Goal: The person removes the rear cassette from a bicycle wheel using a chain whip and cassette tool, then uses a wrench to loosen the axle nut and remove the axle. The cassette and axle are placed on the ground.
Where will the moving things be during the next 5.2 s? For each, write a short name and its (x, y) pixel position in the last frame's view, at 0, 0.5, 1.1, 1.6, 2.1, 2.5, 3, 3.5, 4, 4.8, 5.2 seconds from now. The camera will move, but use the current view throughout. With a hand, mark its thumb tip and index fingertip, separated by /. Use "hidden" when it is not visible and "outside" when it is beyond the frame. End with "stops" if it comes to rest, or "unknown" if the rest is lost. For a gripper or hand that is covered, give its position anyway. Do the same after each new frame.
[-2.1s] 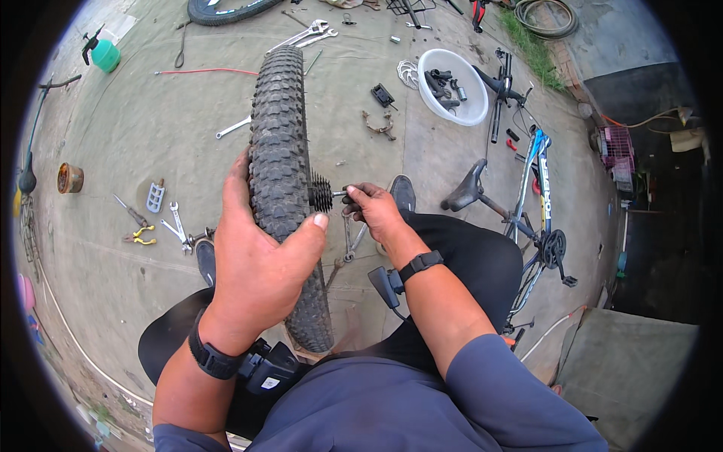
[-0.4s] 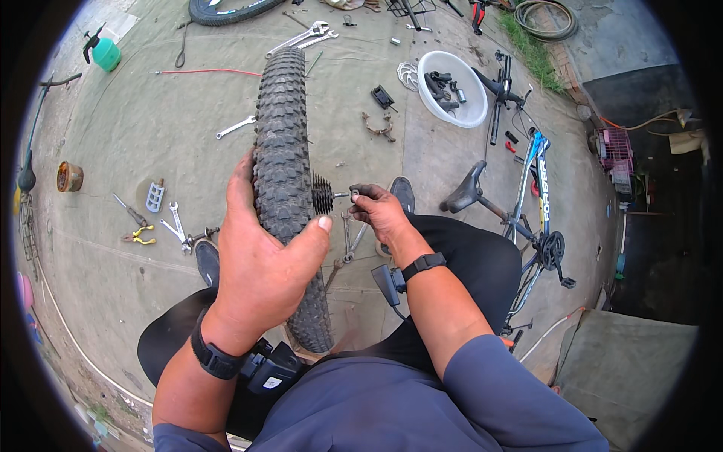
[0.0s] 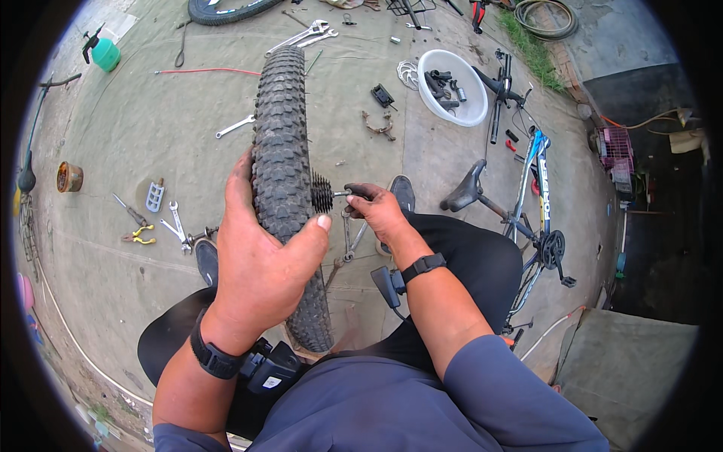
small silver axle nut: (351, 194) (350, 194) (349, 194) (347, 194) (370, 196) (371, 192) (372, 195) (369, 191) (370, 187) (349, 192) (348, 192)
right hand: (347, 198)/(346, 188) (346, 199)/(348, 187) (347, 196)/(348, 188) (347, 195)/(348, 189) (378, 188)/(372, 187) (374, 189)/(371, 186) (372, 191)/(372, 191) (370, 191)/(369, 184) (373, 180)/(370, 184) (351, 193)/(348, 185) (349, 194)/(348, 185)

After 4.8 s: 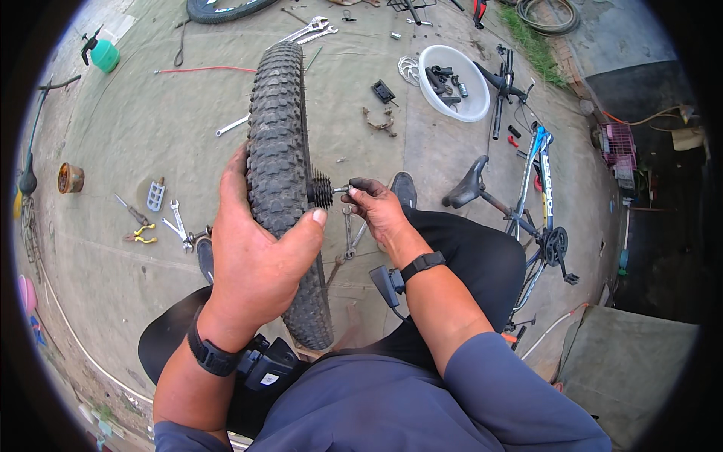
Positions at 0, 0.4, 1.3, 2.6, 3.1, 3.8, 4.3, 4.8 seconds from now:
right hand: (351, 190)/(349, 182) (350, 191)/(349, 182) (350, 192)/(349, 183) (349, 174)/(353, 192) (363, 169)/(350, 196) (368, 174)/(352, 191) (361, 175)/(346, 197) (364, 171)/(345, 190)

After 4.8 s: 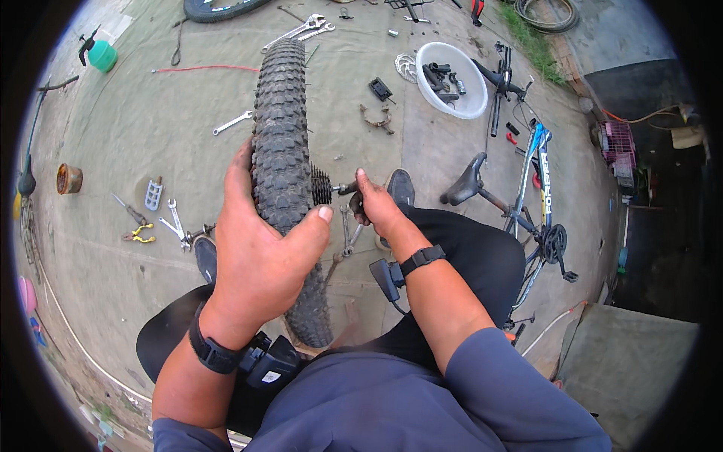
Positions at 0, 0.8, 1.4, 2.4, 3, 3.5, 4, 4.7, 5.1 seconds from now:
right hand: (360, 168)/(342, 187) (356, 170)/(341, 190) (355, 168)/(340, 186) (339, 177)/(334, 185) (336, 179)/(335, 190) stops

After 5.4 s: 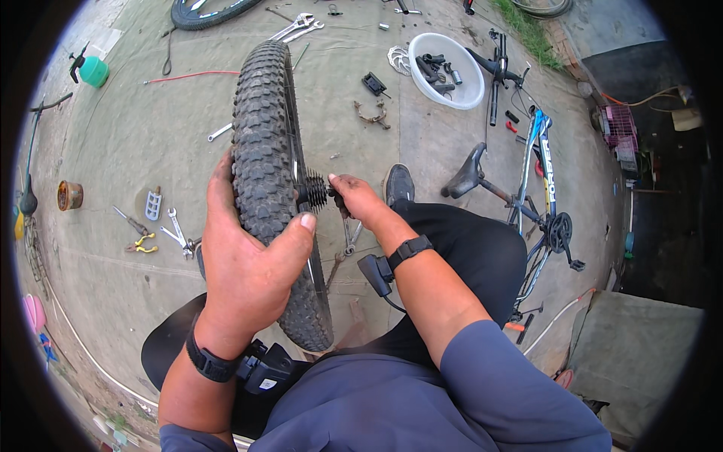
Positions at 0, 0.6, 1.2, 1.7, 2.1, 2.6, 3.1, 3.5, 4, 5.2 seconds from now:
right hand: (329, 178)/(331, 192) (329, 179)/(330, 191) (346, 188)/(339, 181) (347, 186)/(339, 176) (345, 189)/(340, 177) (344, 189)/(341, 179) (343, 186)/(341, 180) (343, 184)/(342, 184) (344, 186)/(340, 181) (358, 169)/(341, 191)

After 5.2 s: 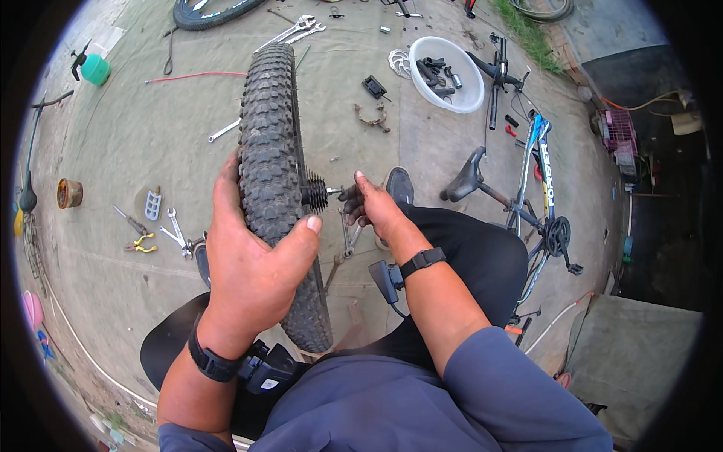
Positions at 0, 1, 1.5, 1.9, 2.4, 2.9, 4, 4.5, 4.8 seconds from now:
right hand: (358, 172)/(341, 193) (354, 175)/(338, 191) (355, 174)/(340, 190) (354, 174)/(338, 193) (354, 173)/(340, 187) (351, 175)/(337, 197) (350, 171)/(334, 191) (349, 171)/(332, 186) (338, 180)/(332, 190)

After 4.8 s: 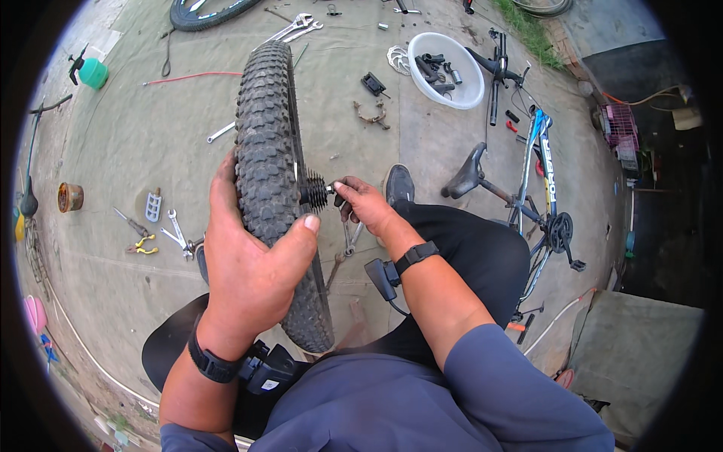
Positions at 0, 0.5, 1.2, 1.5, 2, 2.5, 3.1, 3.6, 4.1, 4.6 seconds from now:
bicycle rear wheel with knobby tire and cassette: (278, 193) (308, 197) (323, 192) (339, 191) (342, 190) (345, 189) (349, 190) (348, 193) (355, 194) (356, 195)
left hand: (304, 221)/(248, 162) (261, 195)/(265, 172) (262, 199)/(267, 217) (271, 204)/(274, 211) (275, 207)/(277, 212) (278, 201)/(281, 209) (282, 203)/(285, 207) (282, 207)/(285, 209) (282, 212)/(281, 206) (276, 209)/(279, 214)
right hand: (337, 178)/(331, 188) (339, 186)/(337, 189) (343, 186)/(340, 191) (355, 186)/(347, 193) (354, 181)/(350, 192) (351, 178)/(353, 190) (357, 180)/(357, 193) (355, 181)/(358, 195) (360, 184)/(359, 195) (358, 186)/(355, 194)

